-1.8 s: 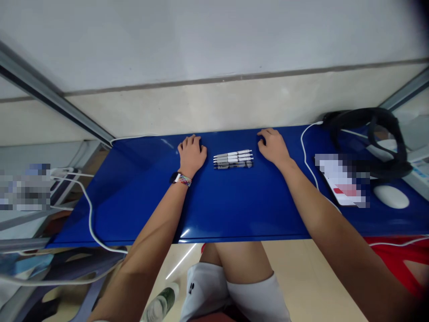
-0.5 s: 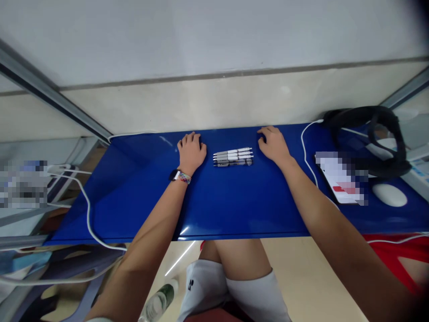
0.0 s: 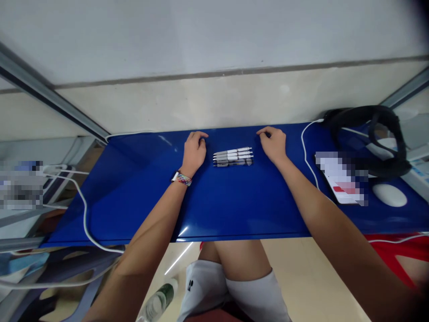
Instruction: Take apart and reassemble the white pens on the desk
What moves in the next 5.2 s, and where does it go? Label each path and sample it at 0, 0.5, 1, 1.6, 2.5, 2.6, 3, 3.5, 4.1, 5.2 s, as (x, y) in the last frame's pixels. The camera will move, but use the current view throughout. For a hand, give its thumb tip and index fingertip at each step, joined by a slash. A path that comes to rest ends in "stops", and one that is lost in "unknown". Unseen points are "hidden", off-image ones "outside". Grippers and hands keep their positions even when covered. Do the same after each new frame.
gray translucent pen: (233, 165) (233, 165) (230, 168) (226, 170) (225, 171) (225, 174) (229, 170) (228, 149) (228, 141) (224, 144)
white pen with gray grip: (233, 151) (232, 152) (229, 155) stops
white pen with gray grip: (233, 155) (232, 155) (230, 158) stops
left hand: (202, 140)/(210, 137) (216, 135)/(222, 142) (216, 139)/(223, 147) (210, 139)/(219, 149) (203, 137)/(212, 148) (203, 137)/(212, 148) (208, 139)/(217, 151) (222, 148)/(225, 148) (216, 145)/(215, 140) (210, 138)/(213, 152)
right hand: (263, 134)/(254, 134) (243, 138)/(237, 138) (239, 143)/(233, 144) (237, 148)/(230, 148) (228, 174)/(226, 175) (228, 177)/(227, 176) (231, 173)/(230, 174) (233, 150)/(233, 152) (240, 139)/(240, 137) (237, 143)/(238, 140)

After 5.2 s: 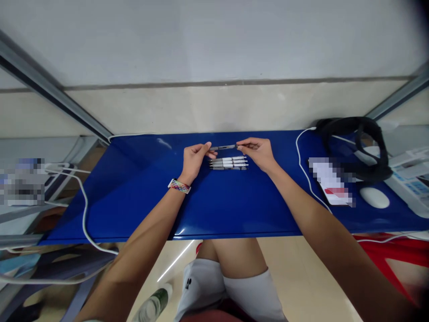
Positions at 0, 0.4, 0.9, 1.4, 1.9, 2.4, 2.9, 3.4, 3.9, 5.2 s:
gray translucent pen: (225, 148) (227, 144) (227, 144) (227, 144) (225, 145) (226, 141) (227, 139) stops
left hand: (212, 141)/(214, 155) (215, 144)/(214, 148) (217, 147)/(212, 145) (215, 147)/(212, 144) (208, 138)/(209, 157) (212, 145)/(210, 143) (209, 144)/(207, 141) stops
right hand: (237, 147)/(237, 144) (239, 145)/(240, 142) (240, 144)/(240, 141) (240, 144)/(240, 142) (239, 144)/(239, 142) (243, 141)/(243, 138) (247, 139)/(247, 136) (253, 138)/(253, 135) stops

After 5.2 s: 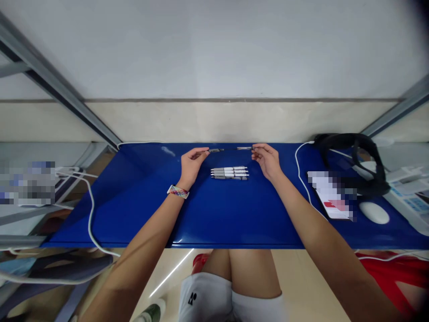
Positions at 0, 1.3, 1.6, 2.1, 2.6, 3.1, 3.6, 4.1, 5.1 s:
left hand: (209, 152)/(208, 149) (210, 152)/(209, 150) (213, 153)/(212, 151) (214, 152)/(215, 163) (218, 157)/(214, 150) (217, 155)/(215, 148) (213, 151)/(216, 150) (217, 153)/(217, 152) (217, 154)/(216, 151)
right hand: (254, 149)/(254, 147) (254, 148)/(254, 146) (253, 148)/(254, 146) (246, 152)/(246, 149) stops

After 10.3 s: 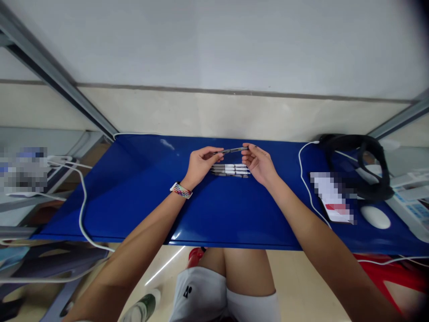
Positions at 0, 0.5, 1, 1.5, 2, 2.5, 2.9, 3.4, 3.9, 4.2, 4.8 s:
gray translucent pen: (234, 150) (230, 157) (230, 162) stops
gray translucent pen: (230, 175) (230, 175) (230, 175) (230, 175) (229, 175) (227, 174) (226, 175) (226, 180) (232, 154) (234, 161) (232, 155)
left hand: (224, 154)/(224, 150) (217, 159)/(222, 157) (217, 162)/(222, 163) (221, 153)/(226, 152) (217, 152)/(221, 156) (216, 152)/(220, 154) (216, 150)/(218, 152) (216, 150)/(219, 152) (223, 153)/(225, 159) (226, 156)/(225, 149) (223, 155)/(226, 152)
right hand: (248, 144)/(244, 145) (242, 158)/(239, 158) (243, 160)/(240, 163) (243, 155)/(240, 151) (242, 156)/(237, 155) (240, 157)/(235, 158) (229, 176)/(228, 182) (230, 181)/(231, 183) (237, 160)/(238, 161) (233, 163)/(233, 163) (245, 150)/(241, 154)

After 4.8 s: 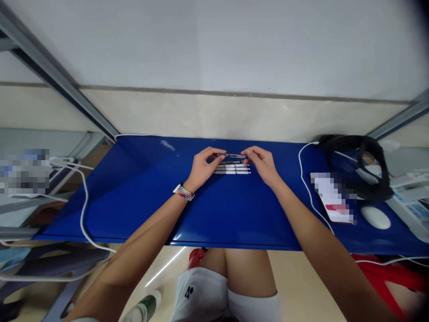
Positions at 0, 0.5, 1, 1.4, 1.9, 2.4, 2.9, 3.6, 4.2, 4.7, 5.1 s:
gray translucent pen: (233, 156) (233, 152) (230, 154) (233, 153) (232, 151) (230, 151) (232, 147) stops
left hand: (224, 155)/(227, 152) (221, 153)/(224, 150) (217, 147)/(217, 164) (220, 149)/(221, 161) (221, 151)/(220, 154) (214, 145)/(212, 159) (214, 147)/(212, 144) (213, 147)/(212, 146) (212, 143)/(211, 153) stops
right hand: (246, 150)/(242, 154) (245, 152)/(245, 149) (243, 154)/(243, 150) (246, 152)/(246, 148) (248, 151)/(247, 148) (248, 151)/(247, 147) (253, 149)/(252, 145) (258, 147)/(256, 144) stops

